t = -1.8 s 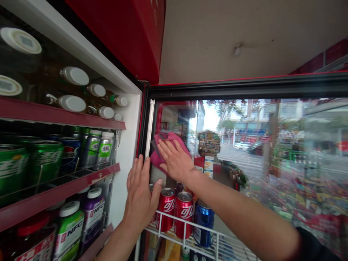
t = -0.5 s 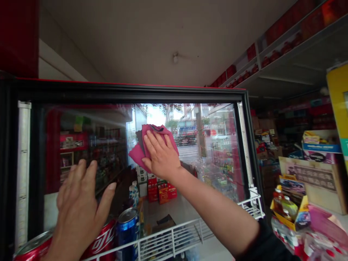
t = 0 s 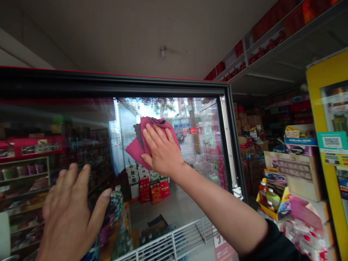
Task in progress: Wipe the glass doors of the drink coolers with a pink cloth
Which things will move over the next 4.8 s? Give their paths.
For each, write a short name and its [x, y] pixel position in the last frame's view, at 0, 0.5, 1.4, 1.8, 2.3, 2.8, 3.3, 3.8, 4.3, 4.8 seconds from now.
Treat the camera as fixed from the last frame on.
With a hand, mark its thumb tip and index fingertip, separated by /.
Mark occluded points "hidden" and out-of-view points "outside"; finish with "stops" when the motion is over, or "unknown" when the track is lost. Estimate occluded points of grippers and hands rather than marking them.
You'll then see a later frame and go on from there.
pink cloth: [152, 141] [192, 135] [209, 146] [186, 156] [154, 163] [91, 180] outside [28, 205] [77, 188] [130, 181]
left hand: [106, 192]/[87, 165] [144, 192]/[133, 165] [138, 202]/[125, 175] [104, 216]/[86, 188] [43, 247]/[13, 216] outside outside outside outside/[4, 229] [102, 235]/[85, 202]
right hand: [142, 154]/[143, 130] [184, 145]/[186, 124] [200, 155]/[207, 136] [177, 170]/[175, 149] [144, 183]/[137, 162] [76, 211]/[59, 184] outside [19, 240]/outside [66, 219]/[32, 208] [126, 204]/[107, 188]

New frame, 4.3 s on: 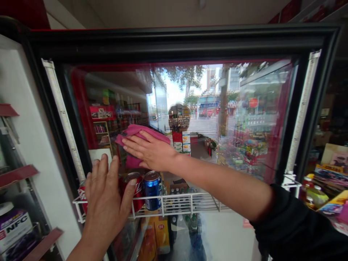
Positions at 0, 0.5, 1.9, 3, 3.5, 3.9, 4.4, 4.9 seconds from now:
pink cloth: [141, 142] [179, 144] [261, 136] [262, 151] [260, 155] [266, 124] [256, 112] [214, 111]
left hand: [132, 180]/[116, 156] [168, 176]/[157, 151] [234, 173]/[226, 147] [208, 178]/[197, 150] [216, 176]/[207, 147] [215, 174]/[208, 145] [199, 170]/[191, 145] [168, 171]/[156, 146]
right hand: [138, 160]/[121, 148] [178, 161]/[164, 146] [246, 147]/[254, 125] [253, 145]/[275, 145] [250, 146]/[272, 148] [247, 132]/[268, 113] [233, 120]/[257, 98] [193, 122]/[210, 98]

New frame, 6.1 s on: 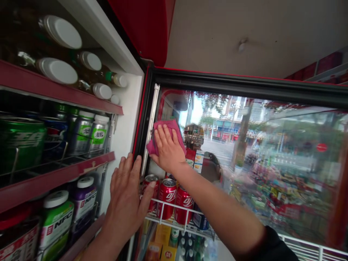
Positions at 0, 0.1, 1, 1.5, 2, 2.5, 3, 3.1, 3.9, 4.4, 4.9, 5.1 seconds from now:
pink cloth: [166, 138] [163, 143] [188, 157] [214, 164] [238, 185] [277, 196] [311, 195] [318, 196] [342, 152] [339, 144] [307, 140] [288, 136]
left hand: [150, 183]/[140, 158] [148, 184]/[138, 160] [177, 189]/[167, 163] [203, 192]/[194, 164] [232, 198]/[225, 169] [263, 205]/[255, 174] [291, 214]/[285, 182] [296, 217]/[291, 186] [311, 210]/[315, 183] [282, 188]/[279, 161] [257, 180]/[253, 154] [239, 175]/[235, 150]
right hand: [150, 155]/[155, 131] [148, 162]/[150, 136] [185, 176]/[174, 159] [208, 186]/[199, 164] [236, 207]/[223, 186] [274, 217]/[259, 194] [301, 218]/[293, 190] [302, 215]/[298, 186] [310, 156]/[345, 135] [311, 148]/[347, 129] [282, 143]/[310, 125] [264, 141]/[288, 122]

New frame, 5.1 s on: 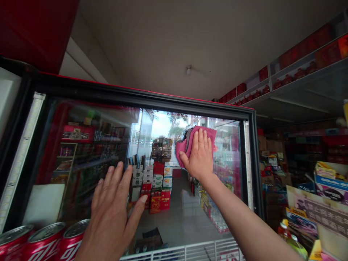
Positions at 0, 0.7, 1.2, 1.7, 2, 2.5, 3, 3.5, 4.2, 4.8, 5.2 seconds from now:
pink cloth: [196, 144] [130, 144] [72, 155] [62, 155] [92, 149] [138, 148] [178, 150] [216, 153] [218, 173] [222, 181] [219, 182]
left hand: [139, 197]/[130, 168] [75, 205]/[59, 174] [15, 221]/outside [3, 225]/outside [41, 217]/[25, 179] [106, 208]/[95, 174] [146, 207]/[137, 174] [169, 205]/[159, 175] [171, 214]/[161, 183] [178, 221]/[168, 188] [158, 239]/[147, 203]
right hand: [181, 151]/[195, 132] [110, 155]/[127, 129] [39, 178]/[55, 143] [27, 173]/[40, 142] [63, 163]/[76, 135] [118, 159]/[128, 134] [163, 159]/[171, 137] [203, 156]/[214, 140] [202, 174]/[219, 160] [206, 193]/[209, 169] [203, 194]/[208, 169]

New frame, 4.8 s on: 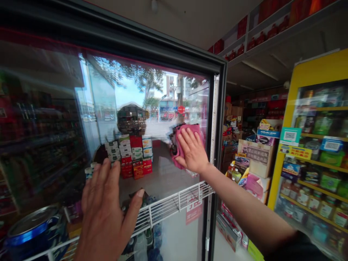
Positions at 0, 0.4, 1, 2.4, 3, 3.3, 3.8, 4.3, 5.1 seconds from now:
pink cloth: [188, 144] [185, 146] [112, 153] outside [33, 176] [83, 170] [117, 184] [126, 188] [194, 148]
left hand: [136, 192]/[117, 164] [113, 215]/[87, 186] outside/[1, 234] unknown
right hand: [173, 158]/[176, 135] [170, 159]/[175, 135] [84, 186]/[83, 149] outside [25, 207]/outside [78, 199]/[39, 199] [117, 209]/[92, 214] [130, 211]/[108, 215] [185, 166]/[179, 150]

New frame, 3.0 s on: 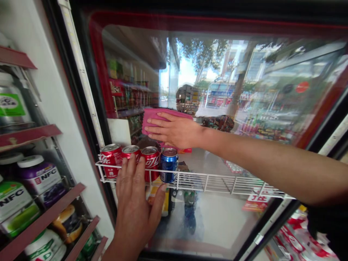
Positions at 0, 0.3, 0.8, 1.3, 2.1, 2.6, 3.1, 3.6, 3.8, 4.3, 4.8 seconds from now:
pink cloth: [166, 125] [188, 129] [203, 147] [207, 152] [291, 137] [225, 128] [257, 129] [314, 121] [292, 118] [258, 121] [299, 87]
left hand: [160, 186]/[143, 159] [181, 186]/[168, 158] [189, 193]/[178, 165] [216, 201]/[206, 172] [259, 198]/[254, 169] [261, 191]/[256, 162] [258, 186]/[258, 158] [245, 179]/[242, 152] [247, 176]/[243, 147] [260, 167]/[260, 140] [258, 160]/[259, 132]
right hand: [164, 141]/[148, 136] [186, 147]/[169, 139] [203, 164]/[188, 160] [212, 170]/[196, 166] [269, 153]/[270, 134] [220, 141]/[215, 125] [245, 141]/[244, 121] [279, 125]/[312, 100] [260, 124]/[288, 99] [243, 133]/[252, 107] [274, 95]/[308, 66]

